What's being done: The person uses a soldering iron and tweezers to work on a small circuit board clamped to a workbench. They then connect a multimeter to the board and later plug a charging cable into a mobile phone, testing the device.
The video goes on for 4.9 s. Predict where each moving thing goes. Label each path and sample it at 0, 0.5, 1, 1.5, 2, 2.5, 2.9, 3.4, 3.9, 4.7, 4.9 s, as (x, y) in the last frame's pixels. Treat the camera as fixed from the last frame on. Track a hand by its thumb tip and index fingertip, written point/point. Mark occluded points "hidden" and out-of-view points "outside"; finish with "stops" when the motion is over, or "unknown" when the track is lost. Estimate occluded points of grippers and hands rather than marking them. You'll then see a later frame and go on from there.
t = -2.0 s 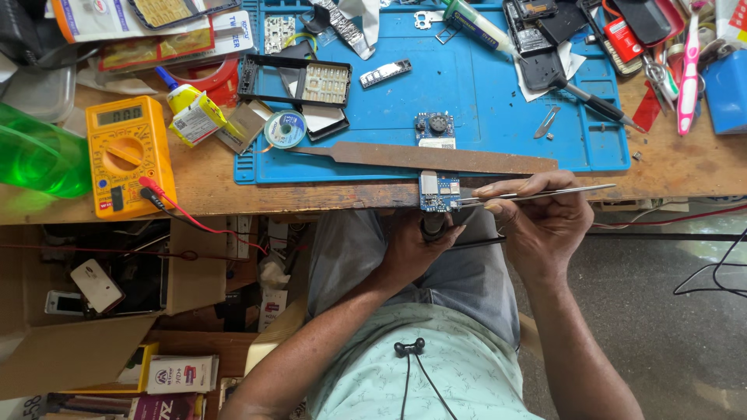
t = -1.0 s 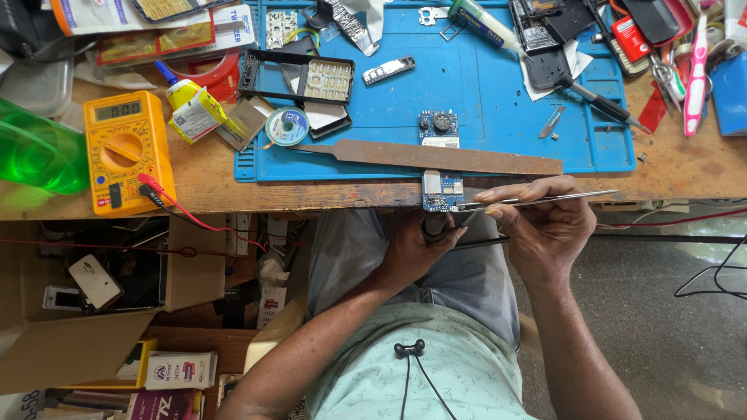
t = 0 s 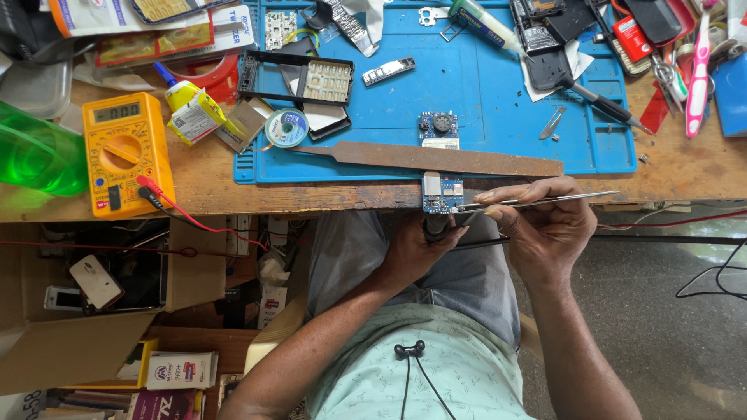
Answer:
long metal tweezers: (537, 202) (525, 200) (509, 195) (511, 188) (513, 184) (512, 178) (499, 204) (486, 201) (478, 197) (474, 187) (473, 184)
black hot-air soldering handpiece: (434, 229) (426, 227) (415, 224) (415, 219) (418, 216) (418, 210) (409, 229) (399, 226) (395, 225) (392, 217) (392, 215)
left hand: (465, 234)/(452, 233) (456, 233)/(443, 233) (445, 230)/(431, 230) (444, 224)/(432, 225) (448, 220)/(435, 222) (446, 215)/(432, 217) (438, 234)/(423, 234) (427, 233)/(413, 232) (422, 232)/(408, 231) (419, 223)/(407, 223) (420, 221)/(408, 220)
right hand: (501, 209)/(526, 195) (489, 206)/(515, 192) (474, 204)/(500, 190) (472, 196)/(500, 181) (478, 191)/(504, 176) (474, 186)/(500, 177) (462, 211)/(489, 197) (450, 208)/(477, 194) (443, 209)/(469, 193) (438, 195)/(464, 179) (439, 193)/(467, 178)

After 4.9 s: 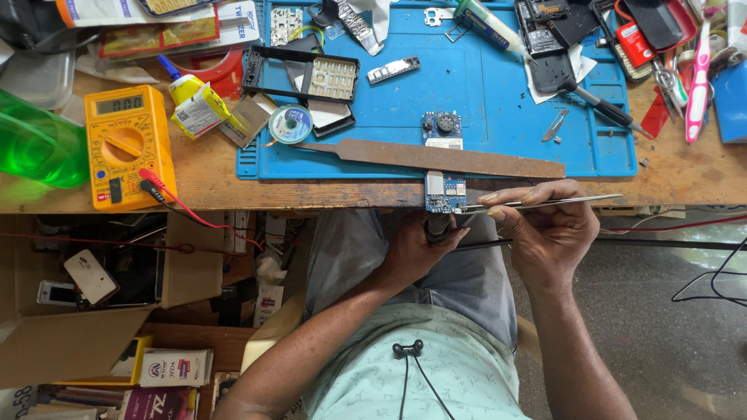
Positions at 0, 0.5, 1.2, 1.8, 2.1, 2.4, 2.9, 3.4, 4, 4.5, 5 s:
long metal tweezers: (539, 204) (572, 221) (534, 216) (556, 221) (572, 221) (575, 221) (575, 225) (572, 226) (572, 224) stops
black hot-air soldering handpiece: (438, 229) (458, 237) (427, 232) (446, 236) (461, 240) (464, 240) stops
left hand: (467, 235)/(453, 234) (485, 242)/(475, 238) (453, 241)/(446, 230) (475, 241)/(467, 242) (492, 242)/(477, 243) (496, 244)/(482, 241) (495, 248)/(481, 246) (492, 249)/(479, 248) (492, 249)/(479, 247) (491, 247)/(478, 246) (496, 246)/(482, 241)
right hand: (502, 212)/(532, 198) (526, 224)/(558, 210) (504, 226)/(525, 216) (521, 227)/(547, 215) (532, 228)/(562, 215) (533, 228)/(563, 216) (534, 231)/(561, 219) (535, 231)/(562, 219) stops

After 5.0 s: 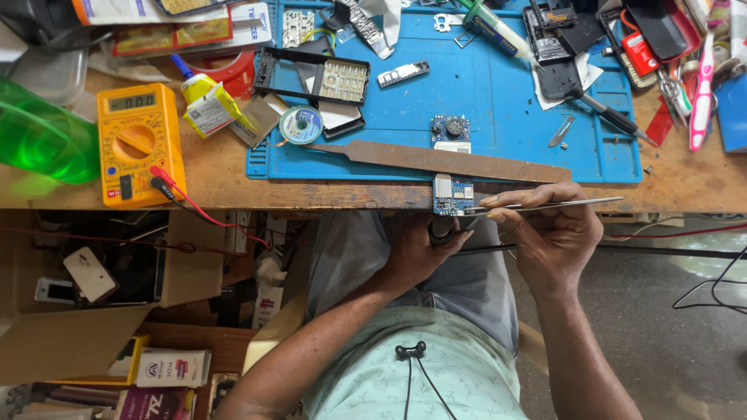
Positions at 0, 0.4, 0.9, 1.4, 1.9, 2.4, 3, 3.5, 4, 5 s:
left hand: (469, 236)/(455, 231) (473, 235)/(456, 236) (474, 235)/(457, 237) (475, 234)/(460, 235) (474, 234)/(460, 231) (475, 235)/(462, 232) (479, 237)/(469, 225) stops
right hand: (500, 212)/(528, 204) (510, 205)/(542, 192) (507, 209)/(537, 198) (507, 206)/(539, 202) (509, 206)/(540, 194) (501, 208)/(532, 195) (506, 210)/(536, 199) stops

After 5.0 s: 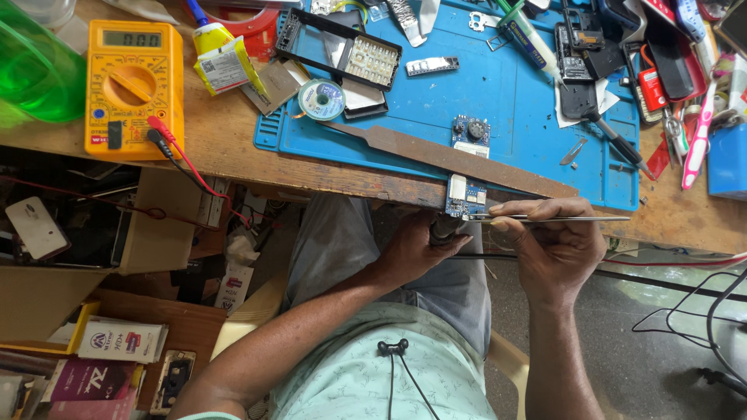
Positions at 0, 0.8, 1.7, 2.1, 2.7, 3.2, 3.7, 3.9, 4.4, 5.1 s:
long metal tweezers: (549, 218) (566, 224) (565, 224) (557, 223) (552, 224) stops
right hand: (507, 221)/(538, 212) (520, 221)/(554, 221) (518, 222)/(550, 220) (513, 223)/(544, 216) (508, 224)/(536, 216) (508, 226)/(535, 218) (508, 225)/(533, 217) stops

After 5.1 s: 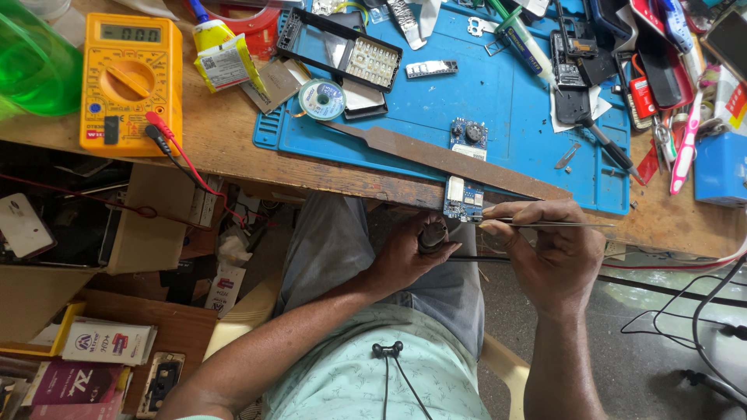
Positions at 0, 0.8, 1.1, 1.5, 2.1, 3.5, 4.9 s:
long metal tweezers: (540, 224) (545, 223) (555, 221) (545, 221) (545, 221) (556, 215) (548, 228)
black hot-air soldering handpiece: (432, 238) (434, 236) (439, 233) (440, 233) (441, 233) stops
left hand: (457, 249)/(446, 233) (458, 248)/(453, 226) (460, 247)/(454, 227) (462, 246)/(455, 226) (464, 247)/(457, 225) (463, 246)/(455, 229) (469, 247)/(462, 223)
right hand: (499, 224)/(524, 213) (503, 222)/(529, 212) (510, 220)/(537, 217) (501, 223)/(529, 213) (501, 222)/(530, 213) (517, 216)/(551, 208) (507, 227)/(535, 220)

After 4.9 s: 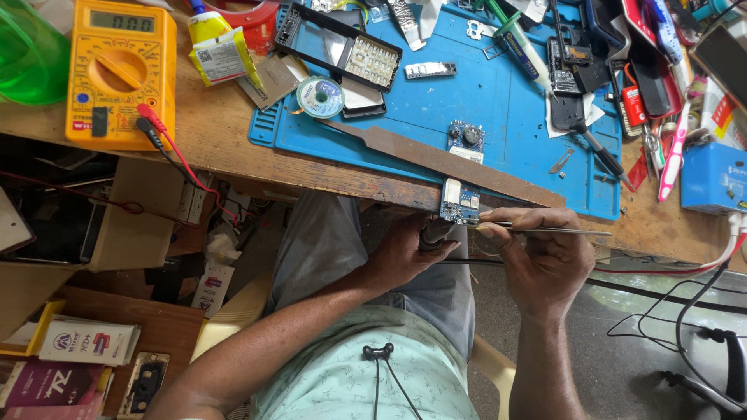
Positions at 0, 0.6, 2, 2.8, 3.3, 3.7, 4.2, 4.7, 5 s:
long metal tweezers: (535, 229) (531, 232) (529, 238) (554, 237) (549, 237) stops
right hand: (494, 228)/(521, 221) (490, 230)/(518, 223) (485, 233)/(513, 227) (505, 228)/(537, 230) (501, 231)/(531, 230) stops

